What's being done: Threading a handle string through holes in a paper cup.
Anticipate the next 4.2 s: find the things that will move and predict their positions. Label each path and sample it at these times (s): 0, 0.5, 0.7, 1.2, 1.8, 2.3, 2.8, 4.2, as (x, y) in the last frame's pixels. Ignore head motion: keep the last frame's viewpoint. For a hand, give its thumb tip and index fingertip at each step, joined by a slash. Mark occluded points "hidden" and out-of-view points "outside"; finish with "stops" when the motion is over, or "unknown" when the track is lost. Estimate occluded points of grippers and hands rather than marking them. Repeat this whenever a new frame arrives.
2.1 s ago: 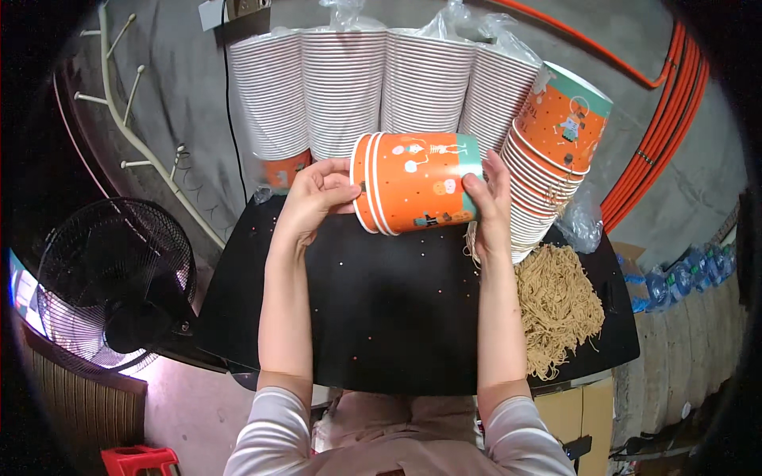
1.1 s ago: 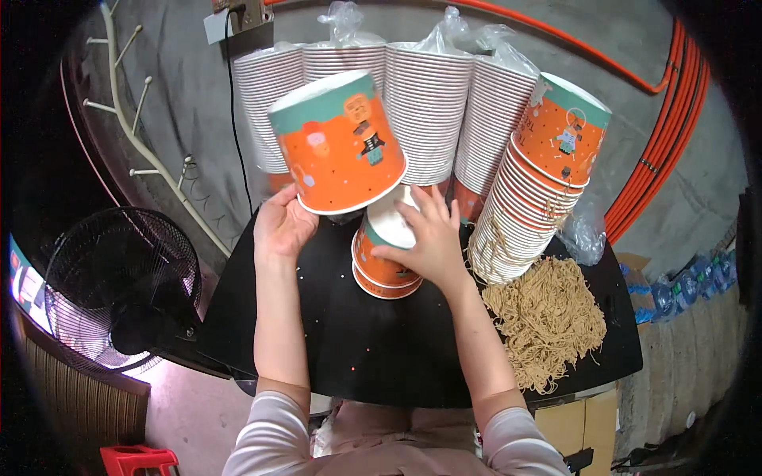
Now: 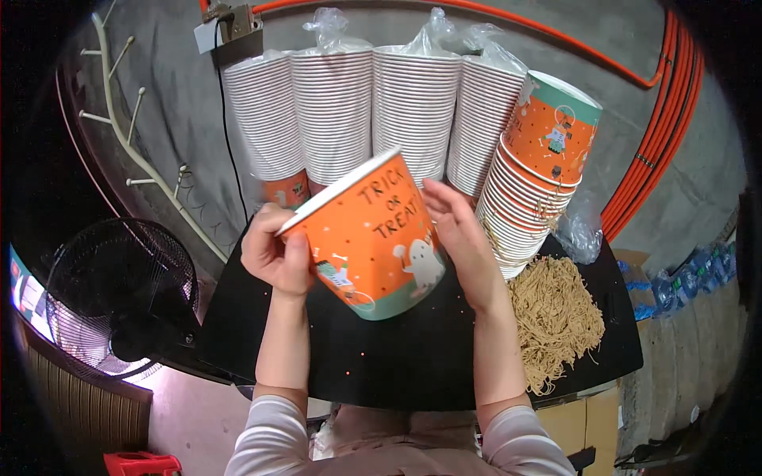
orange Halloween paper cup: (367, 238) (390, 263) (393, 273) (392, 286) (392, 292) (412, 254) (418, 276) (419, 283)
left hand: (296, 229)/(296, 222) (340, 259)/(348, 236) (331, 246)/(343, 231) (304, 245)/(317, 224) (308, 227)/(317, 188) (309, 213)/(369, 198) (295, 232)/(376, 217) (314, 244)/(391, 228)
right hand: (428, 218)/(427, 181) (404, 269)/(415, 201) (408, 263)/(420, 208) (441, 241)/(438, 203) (446, 228)/(450, 232) (523, 296)/(500, 269) (505, 192)/(466, 190) (499, 199)/(466, 206)

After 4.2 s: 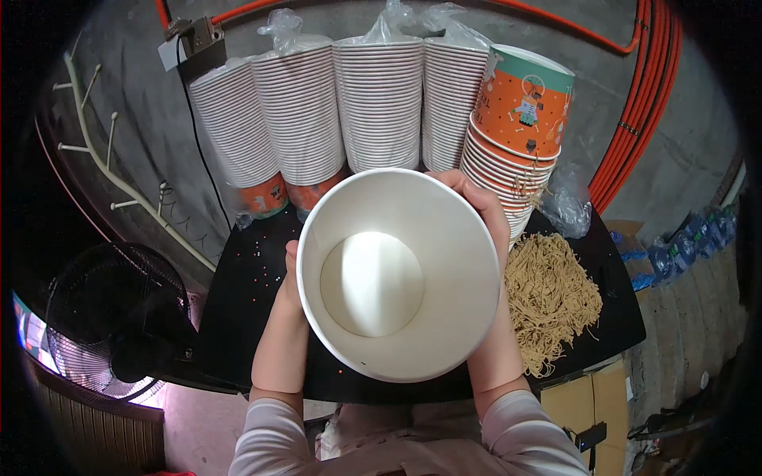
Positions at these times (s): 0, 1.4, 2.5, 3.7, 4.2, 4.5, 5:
left hand: (283, 247)/(364, 222) (365, 333)/(361, 261) (357, 356)/(376, 207) unknown
right hand: (467, 181)/(433, 192) (453, 277)/(444, 267) (437, 225)/(453, 210) (437, 225)/(455, 213) (446, 213)/(454, 199) (447, 211)/(449, 191) (451, 212)/(443, 186)

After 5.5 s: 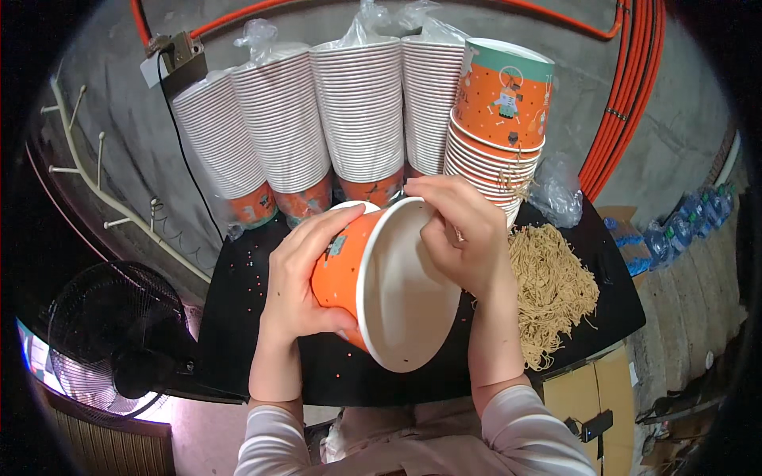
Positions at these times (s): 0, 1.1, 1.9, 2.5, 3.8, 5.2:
orange Halloween paper cup: (386, 283) (403, 298) (365, 271) (400, 282) (420, 276) (421, 265)
tan twine string: hidden hidden hidden (400, 308) (419, 253) (477, 247)
left hand: (368, 339)/(352, 207) (352, 297)/(344, 211) (303, 269)/(329, 247) (366, 279)/(360, 253) (376, 302)/(381, 294) (478, 293)/(458, 262)
right hand: (433, 210)/(418, 184) (511, 299)/(516, 291) (582, 232)/(577, 224) (417, 282)/(416, 276) (470, 193)/(465, 215) (479, 207)/(478, 197)

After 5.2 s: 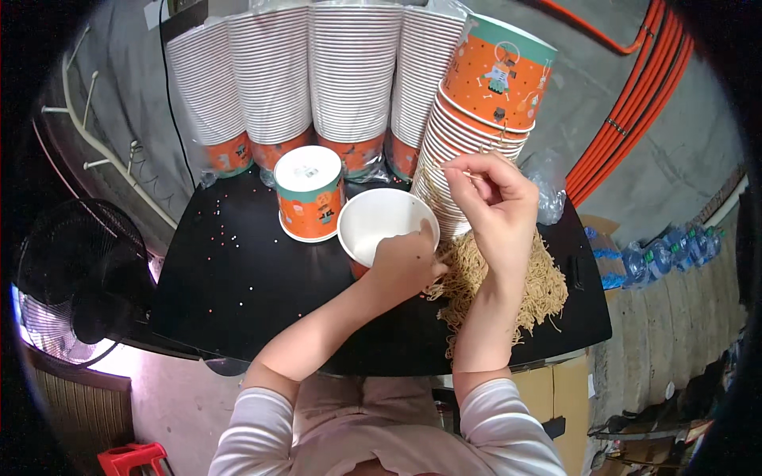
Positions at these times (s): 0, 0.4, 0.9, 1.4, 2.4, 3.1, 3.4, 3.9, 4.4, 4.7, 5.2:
orange Halloween paper cup: (386, 233) (408, 222) (394, 198) (392, 202) (387, 208) (345, 224) (319, 228) (323, 228) (338, 256) (364, 254) (350, 248)
tan twine string: (444, 220) (403, 219) (390, 239) (382, 247) (377, 266) (405, 266) (374, 293) (384, 284) (375, 294) (366, 201) (366, 204)
left hand: (440, 270)/(424, 235) (378, 227)/(387, 204) (367, 236)/(370, 206) (353, 242)/(359, 215) (338, 248)/(342, 230) (323, 291)/(331, 266) (336, 254)/(352, 229) (352, 240)/(360, 231) (349, 224)/(342, 226) (344, 195)/(345, 204) (352, 195)/(349, 194)
right hand: (449, 175)/(450, 165) (458, 179)/(461, 169) (440, 176)/(445, 170) (445, 174)/(450, 168) (435, 186)/(439, 174) (410, 225)/(405, 202) (389, 239)/(379, 220) (376, 235)/(366, 217) (377, 229)/(371, 213) (381, 199)/(378, 188) (360, 213)/(363, 200)

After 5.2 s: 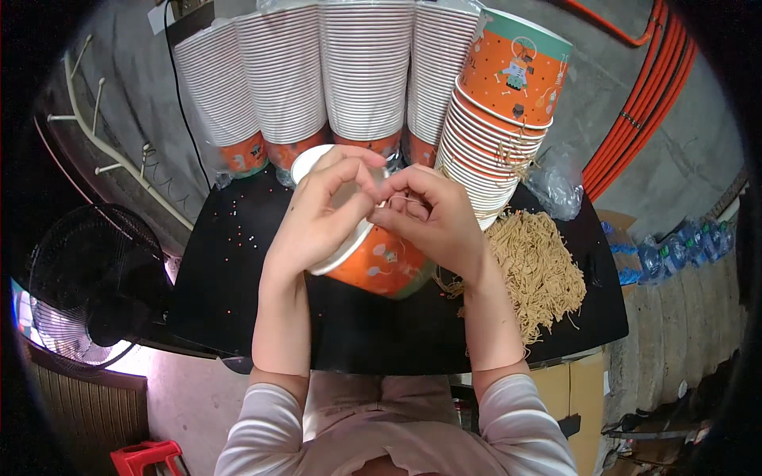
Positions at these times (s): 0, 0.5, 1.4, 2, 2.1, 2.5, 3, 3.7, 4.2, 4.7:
orange Halloween paper cup: (371, 248) (379, 268) (380, 295) (405, 275) (406, 273) (377, 275) (375, 285) (359, 283) (356, 284) (362, 268)
tan twine string: (387, 203) (405, 216) (434, 211) (422, 200) (421, 201) (403, 209) (399, 211) (376, 198) (369, 208) (369, 197)
left hand: (372, 195)/(369, 194) (397, 230)/(402, 208) (391, 246)/(408, 232) (395, 220)/(408, 202) (395, 223)/(407, 207) (374, 228)/(392, 217) (393, 220)/(391, 217) (375, 212)/(377, 222) (364, 207)/(372, 204) (371, 191)/(373, 178)
right hand: (381, 213)/(384, 200) (409, 226)/(405, 208) (416, 252)/(410, 235) (428, 190)/(431, 189) (423, 191)/(426, 191) (411, 199)/(413, 192) (402, 206)/(404, 198) (392, 209)/(386, 199) (384, 192)/(379, 190) (380, 191)/(380, 184)

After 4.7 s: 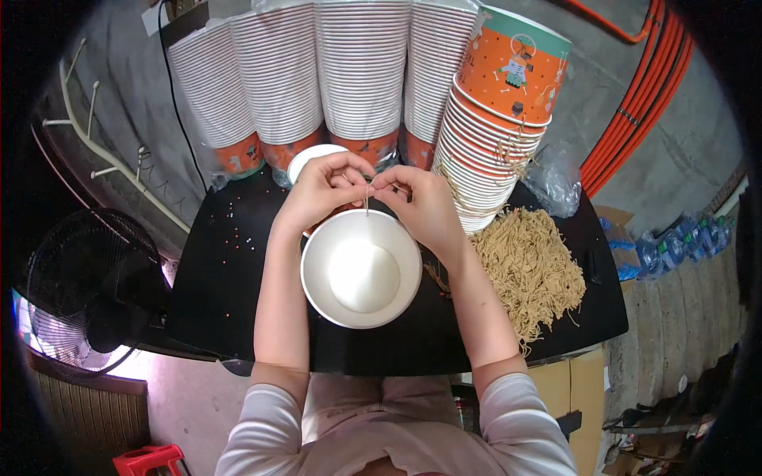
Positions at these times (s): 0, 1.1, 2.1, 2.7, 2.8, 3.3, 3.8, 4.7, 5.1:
orange Halloween paper cup: (362, 269) (365, 266) (365, 255) (368, 254) (368, 254) (366, 254) (370, 254) stops
tan twine string: (368, 198) (369, 199) (372, 195) (375, 195) (376, 196) (374, 195) (382, 193) (393, 183) (388, 187)
right hand: (378, 191)/(379, 184) (373, 190)/(377, 192) (373, 188)/(373, 187) (379, 188)/(376, 186) (380, 187)/(378, 185) (379, 190)/(377, 186) (391, 181)/(392, 178) (389, 183)/(393, 176) (387, 196)/(395, 188)

